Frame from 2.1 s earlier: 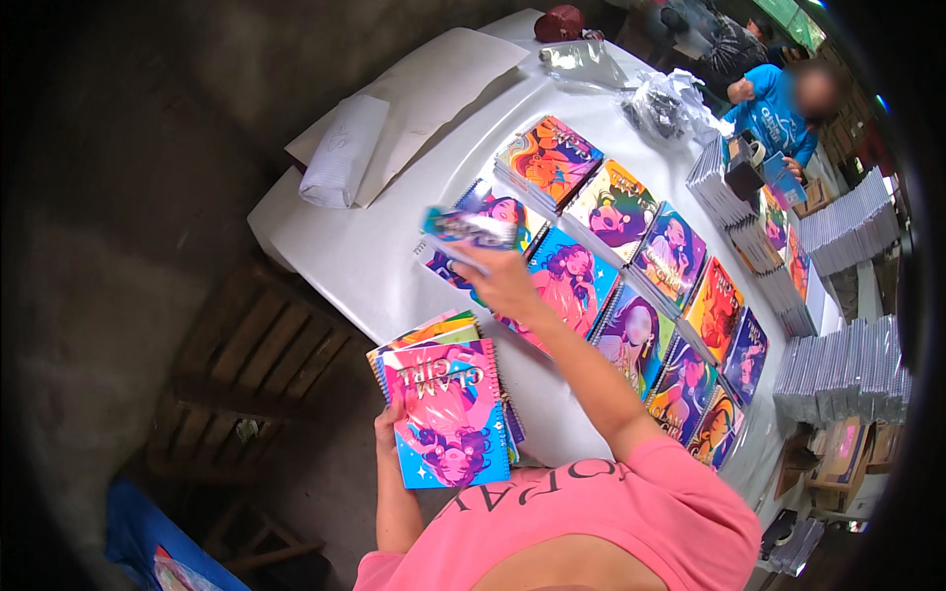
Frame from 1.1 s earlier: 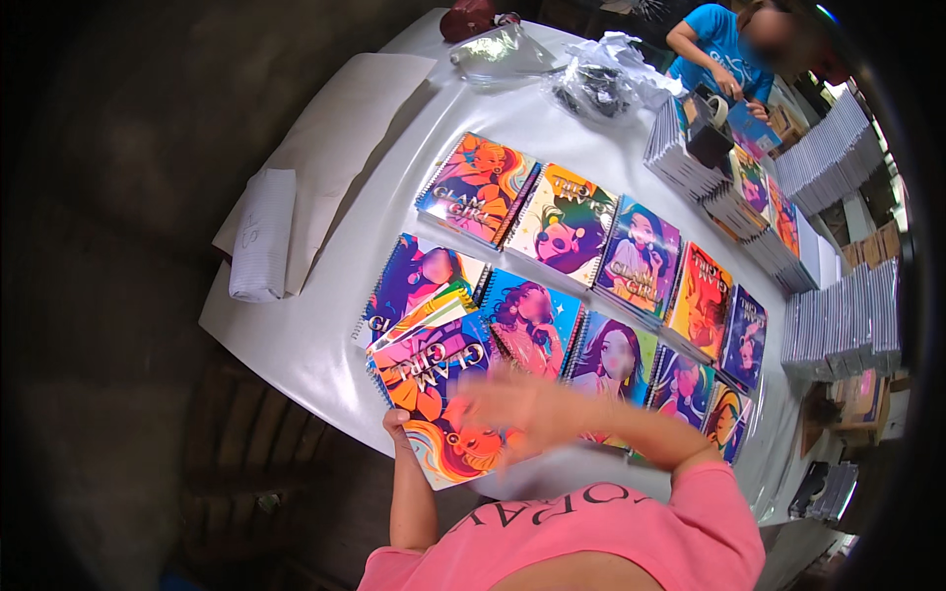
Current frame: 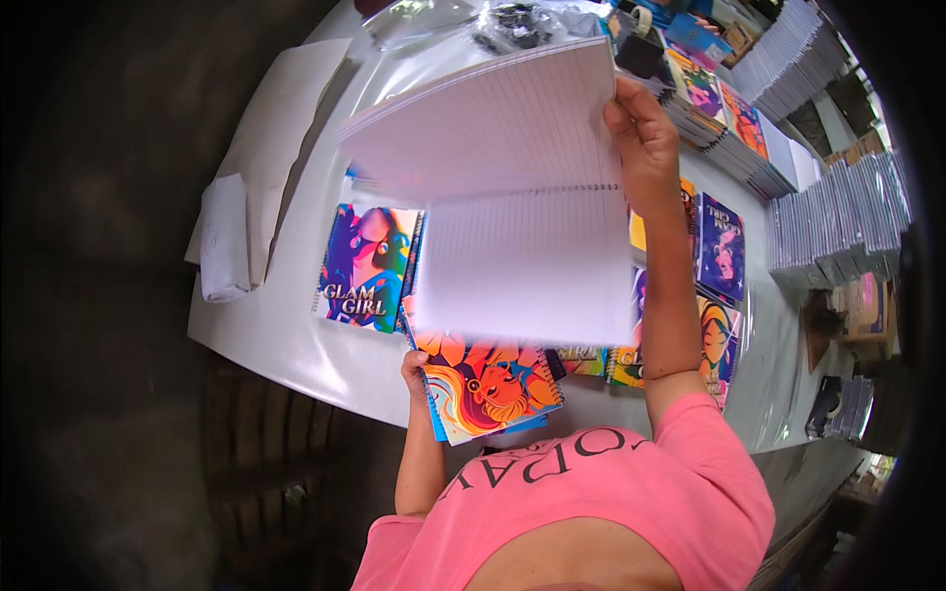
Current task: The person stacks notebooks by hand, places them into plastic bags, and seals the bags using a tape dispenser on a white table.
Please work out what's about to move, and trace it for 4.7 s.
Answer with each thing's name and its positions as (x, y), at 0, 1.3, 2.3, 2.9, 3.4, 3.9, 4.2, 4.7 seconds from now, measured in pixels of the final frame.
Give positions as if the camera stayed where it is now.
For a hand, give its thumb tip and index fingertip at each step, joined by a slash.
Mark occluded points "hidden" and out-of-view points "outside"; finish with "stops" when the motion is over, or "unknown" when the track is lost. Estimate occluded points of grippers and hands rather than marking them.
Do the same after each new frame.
stack of spiral notebooks: (485, 384) (544, 396) (651, 434) (689, 437) (785, 417) (783, 406) (775, 399) (775, 371)
red and yellow Glam Girl notebook: hidden (672, 218) (670, 449) hidden hidden hidden hidden hidden
dark purple Glam Girl notebook: (721, 247) (721, 247) (732, 254) (697, 435) hidden hidden hidden hidden
left hand: (418, 356)/(434, 317) (476, 404)/(499, 368) (603, 446)/(619, 414) (668, 424)/(688, 401) (759, 397)/(765, 362) (773, 423)/(771, 375) (769, 424)/(763, 378) (773, 381)/(745, 354)
right hand: (596, 115)/(584, 88) (643, 249)/(645, 228) (731, 267)/(733, 251) (749, 444)/(767, 431) (791, 445)/(806, 410) (784, 424)/(802, 371) (770, 413)/(778, 379) (778, 387)/(776, 364)

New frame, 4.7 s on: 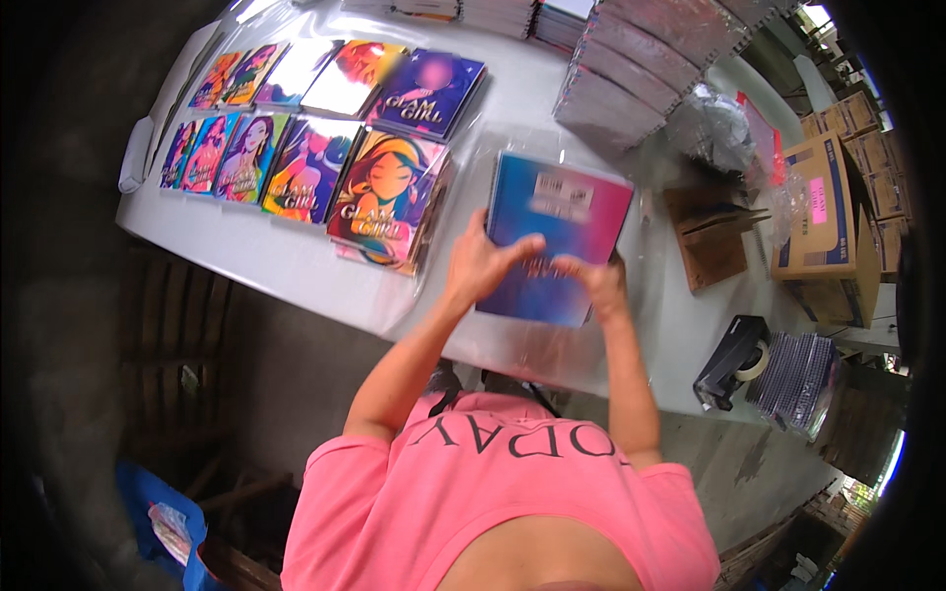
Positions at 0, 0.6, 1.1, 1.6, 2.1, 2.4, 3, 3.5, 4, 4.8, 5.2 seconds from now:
clear plastic wrapping bag: (540, 244) (523, 251) (528, 250) (528, 250) (530, 249) (535, 251) (551, 251) (550, 251) (536, 256) (539, 253) (552, 261)
left hand: (534, 247)/(487, 209) (471, 255)/(454, 219) (423, 221)/(402, 202) (416, 207)/(410, 211) (415, 208)/(406, 169) (455, 243)/(458, 184) (544, 266)/(544, 178) (566, 278)/(549, 180) (434, 335)/(431, 274) (523, 270)/(532, 222) (525, 274)/(530, 224)
right hand: (553, 262)/(567, 236) (555, 243)/(557, 246) (553, 243)/(556, 248) (552, 242)/(555, 247) (552, 243)/(555, 247) (552, 242)/(553, 246) (551, 245)/(554, 247) (558, 233)/(597, 232) (551, 233)/(602, 225) (554, 240)/(608, 229) (607, 310)/(636, 305)

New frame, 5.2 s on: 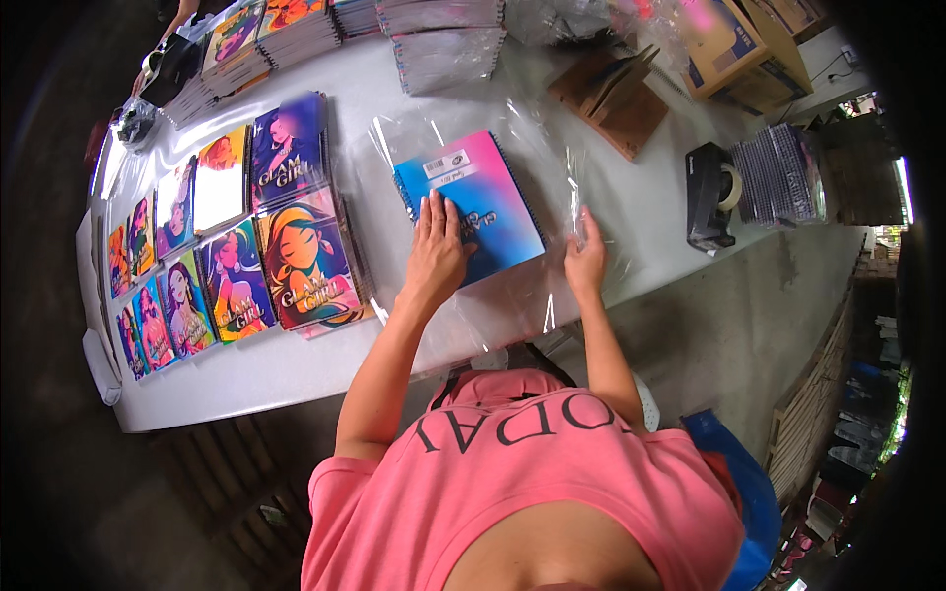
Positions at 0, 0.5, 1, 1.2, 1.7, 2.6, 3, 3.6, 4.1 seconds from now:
clear plastic wrapping bag: (485, 222) (489, 215) (480, 220) (479, 220) (475, 211) (476, 213) (474, 219) (463, 215) (466, 220)
left hand: (471, 246)/(447, 200) (471, 242)/(473, 182) (474, 246)/(484, 184) (478, 251)/(480, 181) (482, 249)/(484, 188) (504, 244)/(456, 170) (465, 233)/(442, 184) (444, 236)/(424, 177) (443, 240)/(420, 183)
right hand: (566, 229)/(589, 207) (572, 196)/(573, 177) (538, 296)/(527, 246) (552, 297)/(527, 252) (458, 88)/(439, 46) (471, 215)/(429, 180) (483, 283)/(447, 230) (723, 225)/(714, 231) (721, 243)/(717, 236)

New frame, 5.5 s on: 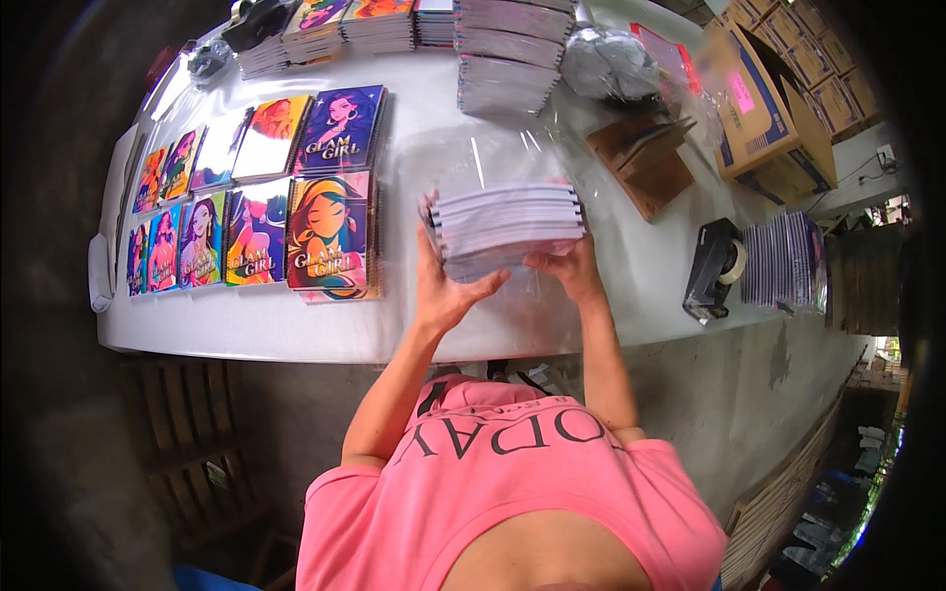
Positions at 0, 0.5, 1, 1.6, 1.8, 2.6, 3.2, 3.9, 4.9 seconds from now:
stack of spiral notebooks: (506, 229) (505, 233) (508, 232) (514, 227) (508, 226) (526, 222) (512, 221) (523, 223) (514, 211)
clear plastic wrapping bag: (506, 222) (505, 230) (508, 229) (514, 227) (508, 229) (525, 226) (511, 223) (522, 227) (513, 208)
left hand: (508, 281)/(417, 199) (515, 299)/(395, 179) (501, 312)/(409, 184) (479, 301)/(447, 230) (464, 281)/(498, 233) (472, 284)/(540, 225) (456, 280)/(527, 224) (471, 292)/(547, 244) (517, 227)/(501, 199)
right hand: (524, 265)/(561, 180) (530, 284)/(580, 171) (540, 295)/(567, 182) (544, 282)/(590, 199) (545, 271)/(573, 202) (583, 271)/(604, 204) (730, 305)/(718, 301) (547, 220)/(529, 134) (545, 223)/(546, 210)

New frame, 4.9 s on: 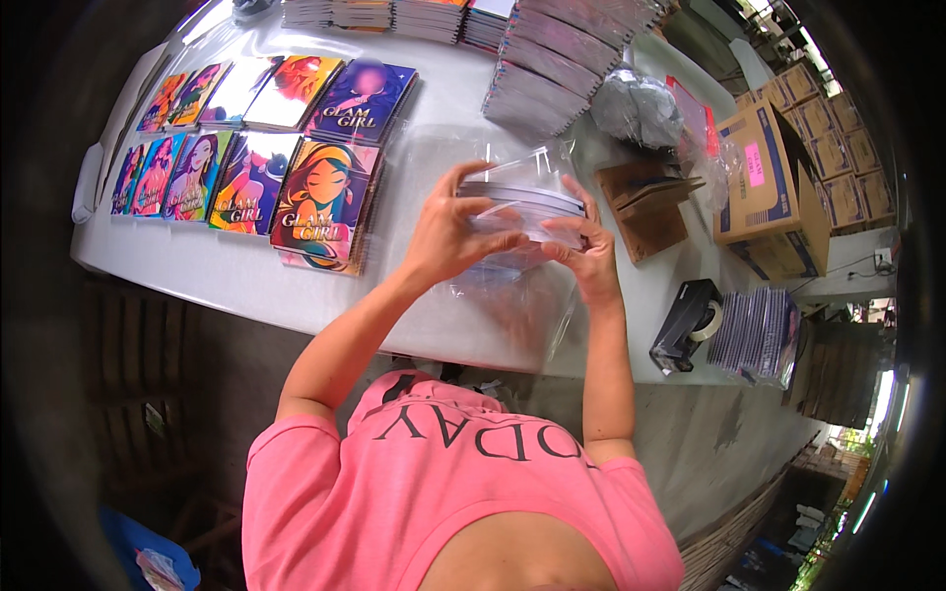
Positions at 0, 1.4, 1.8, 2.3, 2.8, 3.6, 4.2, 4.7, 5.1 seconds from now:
stack of spiral notebooks: (517, 222) (523, 231) (520, 233) (516, 232) (518, 227) (534, 228) (505, 242) (505, 242) (492, 234)
clear plastic wrapping bag: (517, 219) (520, 231) (516, 232) (512, 232) (516, 228) (532, 228) (506, 246) (501, 245) (489, 246)
left hand: (517, 238)/(508, 207) (495, 240)/(521, 240) (493, 234)/(515, 237) (499, 239)/(514, 243) (507, 247)/(524, 231) (466, 268)/(474, 140) (515, 286)/(514, 265) (525, 313)/(506, 290) (401, 211)/(379, 116)
right hand: (545, 241)/(549, 229) (692, 343)/(696, 344) (696, 356)/(684, 356) (678, 378)/(680, 379) (531, 246)/(505, 275) (531, 275)/(510, 232) (562, 298)/(574, 262) (570, 304)/(598, 233) (536, 288)/(561, 241)

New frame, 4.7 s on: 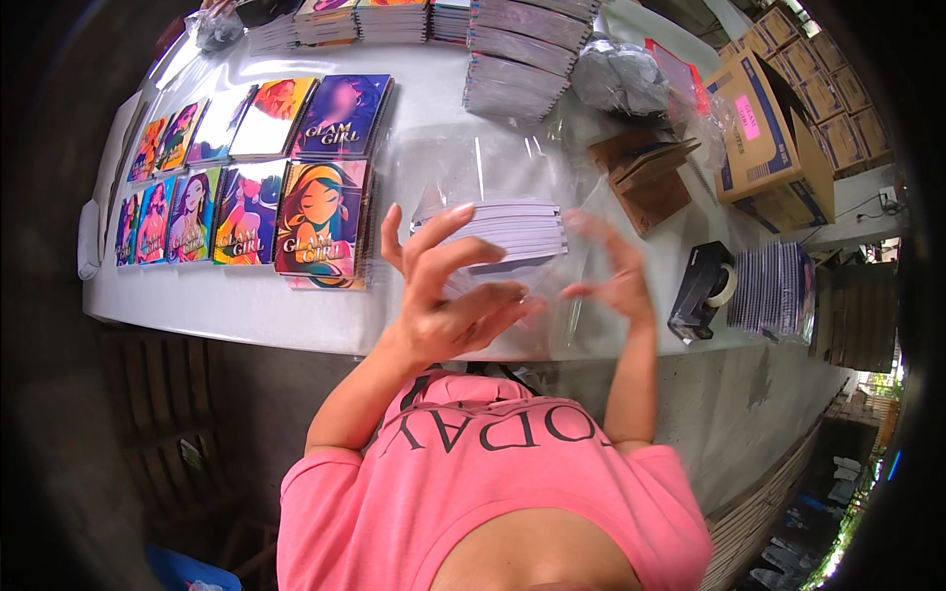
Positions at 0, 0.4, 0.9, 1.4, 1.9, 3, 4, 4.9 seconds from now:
stack of spiral notebooks: (492, 239) (482, 233) (486, 231) (487, 221) (493, 224) (499, 231) (471, 246) (463, 237)
clear plastic wrapping bag: (492, 244) (485, 243) (487, 240) (487, 231) (495, 223) (491, 234) (483, 234) (479, 223)
left hand: (526, 308)/(503, 289) (383, 229)/(349, 136) (389, 46)/(397, 14) (438, 306)/(495, 239) (425, 303)/(496, 236) (423, 305)/(520, 242) (501, 247)/(506, 220) (478, 212)/(483, 189)
right hand: (574, 290)/(593, 214) (540, 277)/(556, 227) (534, 291)/(525, 236) (544, 295)/(508, 252) (509, 131)/(503, 117) (692, 323)/(686, 321) (536, 230)/(560, 186) (517, 203)/(514, 190)

